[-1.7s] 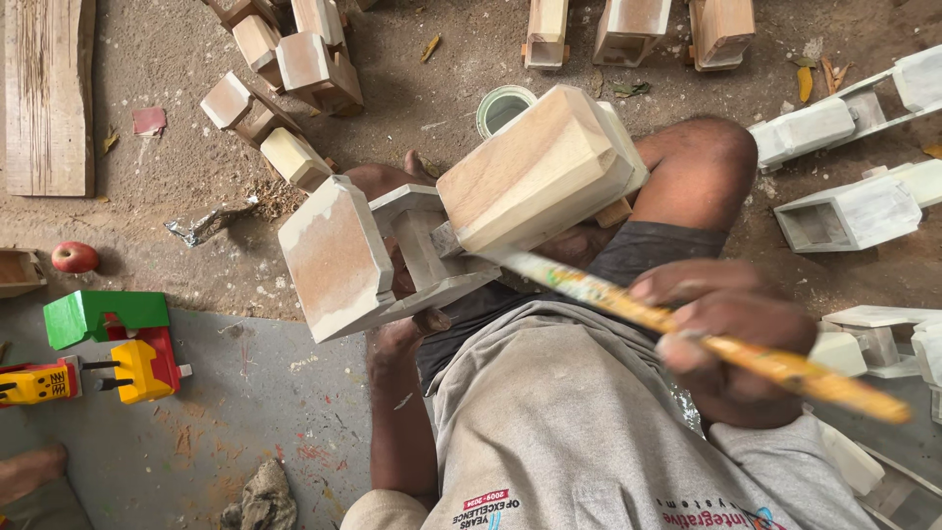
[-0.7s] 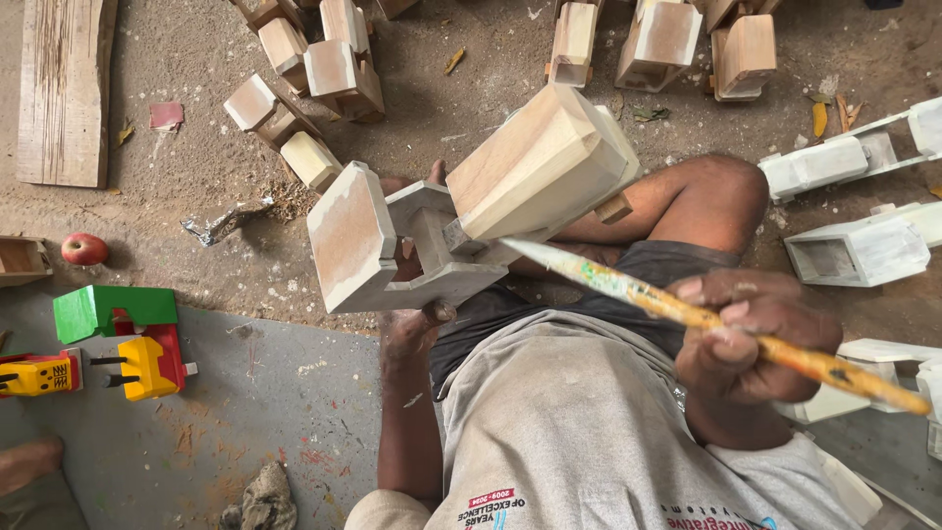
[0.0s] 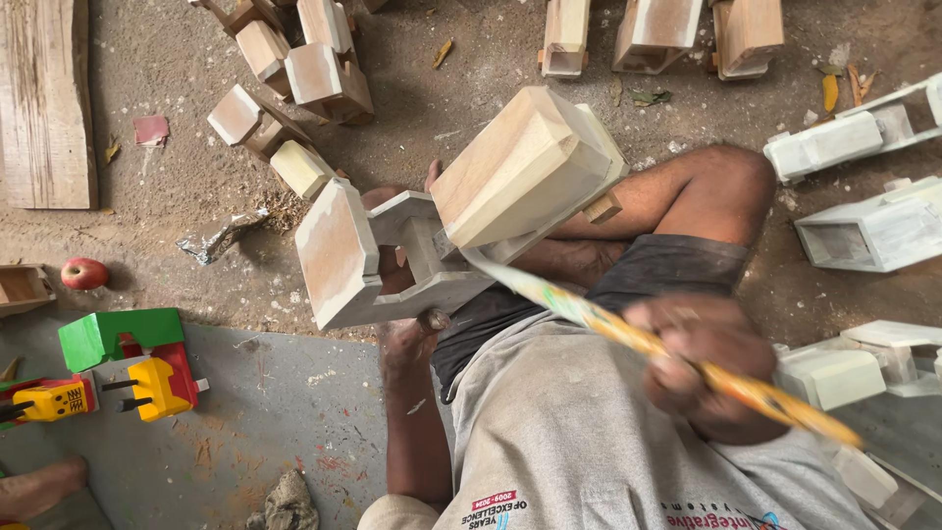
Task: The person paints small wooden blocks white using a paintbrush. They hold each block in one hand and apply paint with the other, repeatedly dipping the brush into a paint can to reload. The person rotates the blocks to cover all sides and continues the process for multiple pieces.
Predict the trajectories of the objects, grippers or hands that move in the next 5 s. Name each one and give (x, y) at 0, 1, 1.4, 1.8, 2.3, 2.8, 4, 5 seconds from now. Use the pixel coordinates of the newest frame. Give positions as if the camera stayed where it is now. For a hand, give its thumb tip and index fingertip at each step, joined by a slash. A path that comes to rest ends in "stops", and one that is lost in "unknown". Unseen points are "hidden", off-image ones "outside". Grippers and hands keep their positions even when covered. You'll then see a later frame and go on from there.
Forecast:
partly painted wooden toy truck: (456, 225) (461, 221) (467, 220) (429, 215) (383, 241) (240, 377) (512, 238) (458, 245)
yellow-handled paintbrush: (655, 346) (667, 326) (709, 332) (720, 303) (663, 319) (698, 324) (666, 188) (561, 171)
left hand: (428, 328)/(401, 244) (445, 315)/(401, 229) (454, 311)/(416, 243) (412, 299)/(384, 248) (372, 332)/(354, 278) (272, 500)/(237, 391) (486, 321)/(450, 251) (384, 304)/(381, 238)
right hand: (650, 352)/(670, 334) (675, 334)/(696, 319) (723, 335)/(747, 320) (862, 323)/(868, 313) (753, 333)/(733, 324) (822, 376)/(769, 342) (630, 262)/(663, 191) (541, 233)/(562, 178)

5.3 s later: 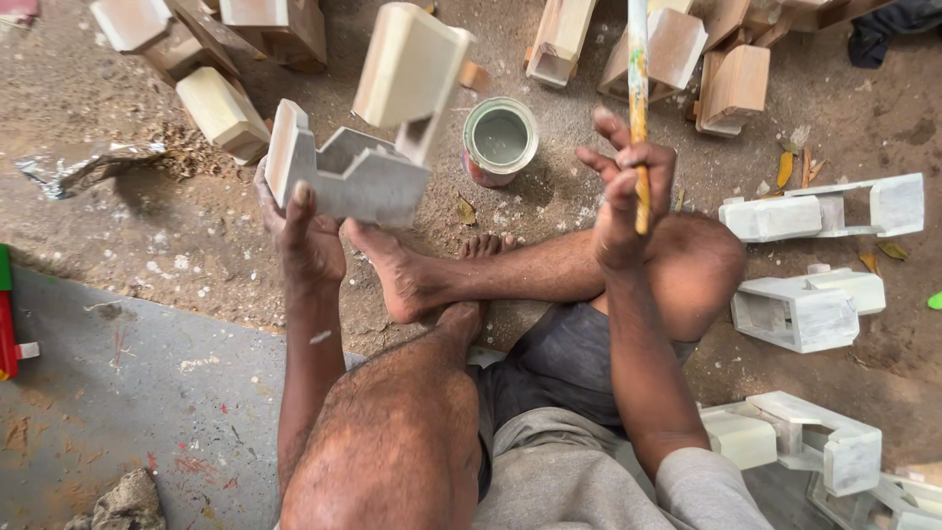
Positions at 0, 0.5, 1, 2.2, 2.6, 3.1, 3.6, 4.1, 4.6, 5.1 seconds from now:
partly painted wooden toy truck: (375, 135) (382, 77) (373, 65) (370, 33) (374, 47) (381, 51) (370, 47) (388, 67) (401, 78) (405, 79)
yellow-handled paintbrush: (639, 100) (589, 106) (559, 136) (511, 56) (568, 102) (591, 112) (610, 112) (564, 134) (562, 149) (581, 145)
left hand: (306, 172)/(260, 121) (342, 45)/(287, 55) (326, 6)/(285, 27) outside (347, 2)/(302, 8) (354, 6)/(314, 16) (319, 10)/(289, 22) (291, 62)/(311, 57) (311, 74)/(317, 68) (314, 79)/(314, 67)
right hand: (629, 154)/(625, 125) (626, 149)/(630, 116) (578, 139)/(579, 128) (484, 32)/(490, 33) (573, 96)/(580, 96) (605, 109)/(609, 109) (659, 113)/(655, 102) (600, 147)/(610, 139) (592, 159)/(603, 153) (610, 159)/(619, 153)

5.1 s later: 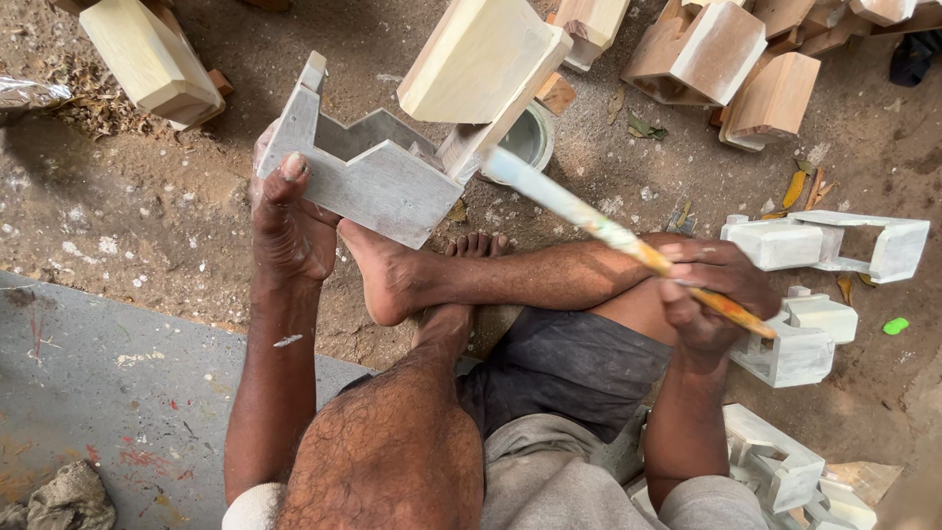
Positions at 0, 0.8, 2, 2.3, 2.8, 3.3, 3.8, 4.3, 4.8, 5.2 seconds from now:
partly painted wooden toy truck: (418, 135) (423, 135) (412, 125) (412, 122) (408, 120) (403, 116) (402, 117) (399, 117) stops
yellow-handled paintbrush: (627, 243) (631, 244) (571, 255) (584, 245) (555, 254) (563, 266) (596, 236) (598, 243) (572, 255) (587, 251)
left hand: (300, 152)/(296, 99) (311, 163)/(294, 100) (301, 156)/(295, 104) (301, 155)/(296, 102) (304, 161)/(286, 104) (312, 174)/(271, 106) (317, 178)/(267, 104) (331, 189)/(261, 111) (356, 207)/(259, 119) (362, 209)/(260, 122)
right hand: (660, 271)/(671, 264) (668, 267)/(677, 261) (577, 317)/(586, 308) (580, 310)/(591, 299) (551, 306)/(565, 292) (552, 304)/(578, 287) (567, 285)/(593, 266) (596, 282)/(614, 264) (559, 277)/(580, 260) (563, 280)/(586, 265)

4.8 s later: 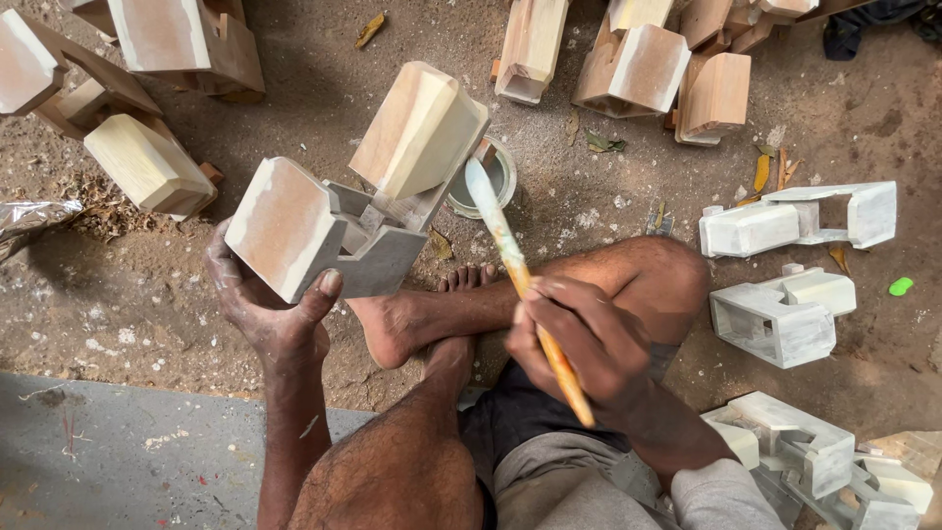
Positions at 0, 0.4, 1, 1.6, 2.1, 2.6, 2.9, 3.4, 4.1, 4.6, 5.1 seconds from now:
partly painted wooden toy truck: (361, 199) (360, 200) (357, 200) (356, 199) (351, 200) (355, 204) (356, 205) (361, 212) (362, 235) (366, 240) (371, 243)
yellow-handled paintbrush: (528, 290) (542, 283) (549, 279) (527, 309) (526, 303) (551, 328) (577, 288) (603, 276) (665, 253) (662, 247) (701, 309)
left hand: (332, 280)/(239, 218) (337, 282)/(240, 221) (325, 282)/(231, 218) (285, 273)/(232, 215) (272, 274)/(239, 219) (269, 272)/(245, 218) (262, 274)/(251, 222) (267, 275)/(259, 217) (258, 296)/(249, 212) (272, 304)/(255, 215) (292, 324)/(234, 235)
right hand: (522, 311)/(535, 294) (527, 313)/(542, 297) (541, 304)/(553, 295) (521, 338)/(536, 325) (517, 353)/(527, 334) (560, 362)/(569, 350) (594, 312)/(601, 302) (632, 299)/(640, 290) (712, 279)/(715, 271) (721, 266)/(721, 261) (740, 326)/(751, 310)

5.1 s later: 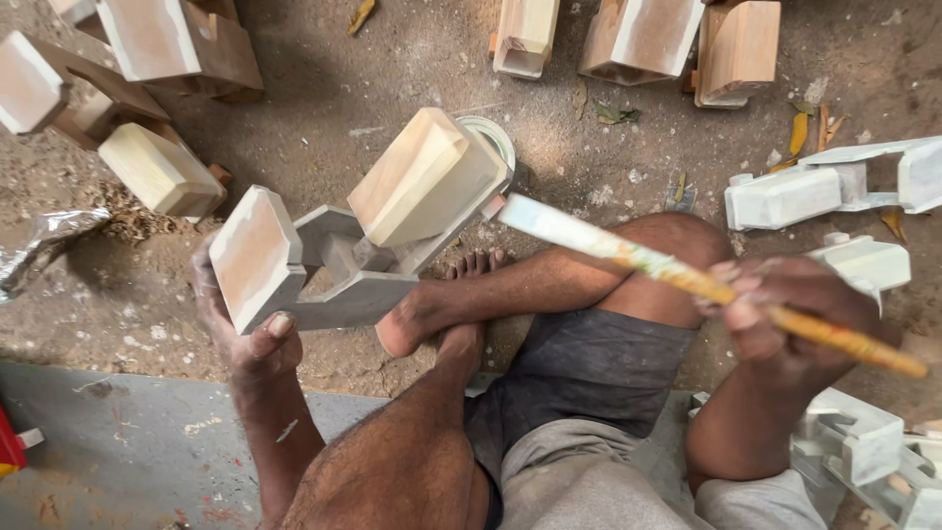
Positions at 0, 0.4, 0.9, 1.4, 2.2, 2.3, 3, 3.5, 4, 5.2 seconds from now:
partly painted wooden toy truck: (358, 233) (364, 238) (370, 240) (376, 243) (385, 242) (385, 241) (353, 228) outside outside (272, 423)
yellow-handled paintbrush: (704, 286) (683, 289) (704, 294) (657, 329) (623, 315) (616, 319) (812, 256) (896, 404) outside (612, 477)
left hand: (278, 317)/(223, 232) (302, 326)/(232, 238) (321, 325)/(246, 239) (337, 327)/(257, 235) (358, 333)/(270, 237) (358, 328)/(269, 235) (219, 335)/(185, 214) outside outside (135, 422)/(229, 300)
right hand: (746, 303)/(759, 285) (690, 306)/(708, 290) (703, 300)/(726, 291) (662, 343)/(676, 324) (620, 317)/(628, 309) (633, 324)/(642, 313) (842, 360)/(853, 340) (686, 453)/(763, 430) outside outside/(590, 476)

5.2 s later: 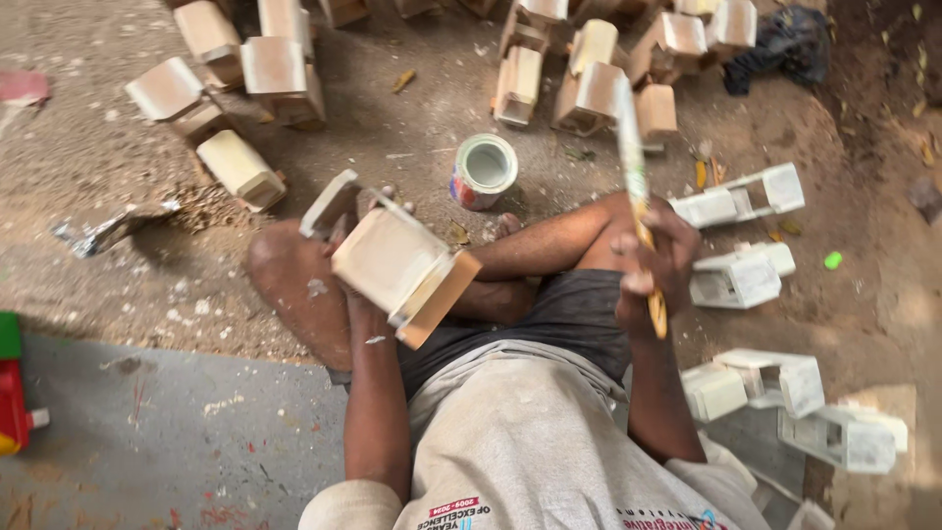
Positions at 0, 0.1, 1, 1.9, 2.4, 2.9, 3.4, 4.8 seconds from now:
partly painted wooden toy truck: (390, 262) (378, 266) (397, 211) (402, 223) (401, 227) (417, 220) (420, 223) (406, 227)
yellow-handled paintbrush: (640, 206) (619, 201) (516, 118) (566, 129) (562, 160) (658, 271) (632, 283) (624, 240)
left hand: (313, 231)/(372, 171) (313, 224)/(362, 168) (330, 162)/(354, 100) (350, 179)/(369, 136) (344, 178)/(365, 139) (351, 182)/(367, 137) (351, 184)/(367, 140) (346, 182)/(364, 132)
right hand: (640, 278)/(625, 231) (631, 242)/(619, 203) (482, 103)/(489, 93) (558, 101)/(565, 105) (547, 161)/(545, 141) (719, 287)/(728, 269) (688, 292)/(694, 282) (686, 236)/(687, 219)

